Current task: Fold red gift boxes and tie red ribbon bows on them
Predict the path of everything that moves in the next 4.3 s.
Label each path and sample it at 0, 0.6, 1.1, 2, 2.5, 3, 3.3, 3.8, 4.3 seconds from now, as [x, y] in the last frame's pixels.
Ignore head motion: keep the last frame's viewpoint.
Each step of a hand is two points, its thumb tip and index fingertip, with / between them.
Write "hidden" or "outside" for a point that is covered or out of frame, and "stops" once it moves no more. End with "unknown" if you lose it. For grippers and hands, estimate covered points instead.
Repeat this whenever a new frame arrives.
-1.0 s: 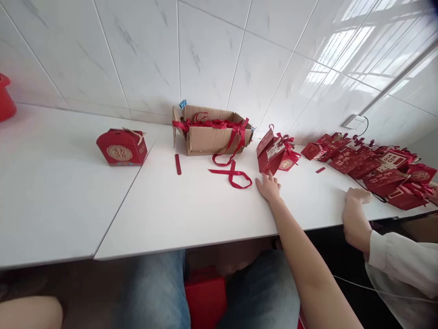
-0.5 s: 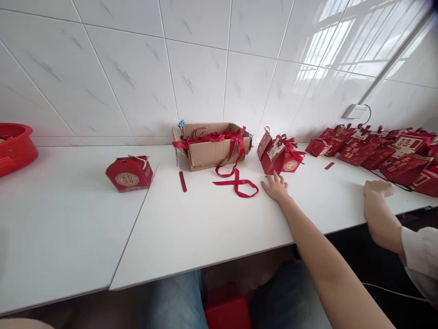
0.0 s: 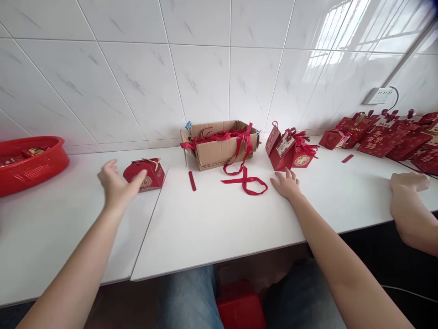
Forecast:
red gift box with gold rope handle: [145, 175] [151, 167] [208, 189] [217, 190] [220, 191] [220, 191] [222, 194] stops
red satin ribbon: [247, 183] [247, 183] [241, 183] [241, 179] [244, 180] [244, 182] [243, 185] [245, 186] [237, 177]
left hand: [155, 176]/[119, 161] [162, 173]/[125, 161] [204, 197]/[198, 175] [210, 201]/[214, 186] [215, 187]/[219, 177] [218, 185]/[219, 178] [221, 187]/[219, 180] stops
right hand: [271, 179]/[275, 175] [234, 185]/[232, 179] [231, 172]/[231, 176] [235, 167]/[238, 169] [232, 174]/[236, 174] [235, 176]/[236, 175] [233, 178]/[234, 177] [230, 183]/[231, 183] [230, 184]/[230, 184]

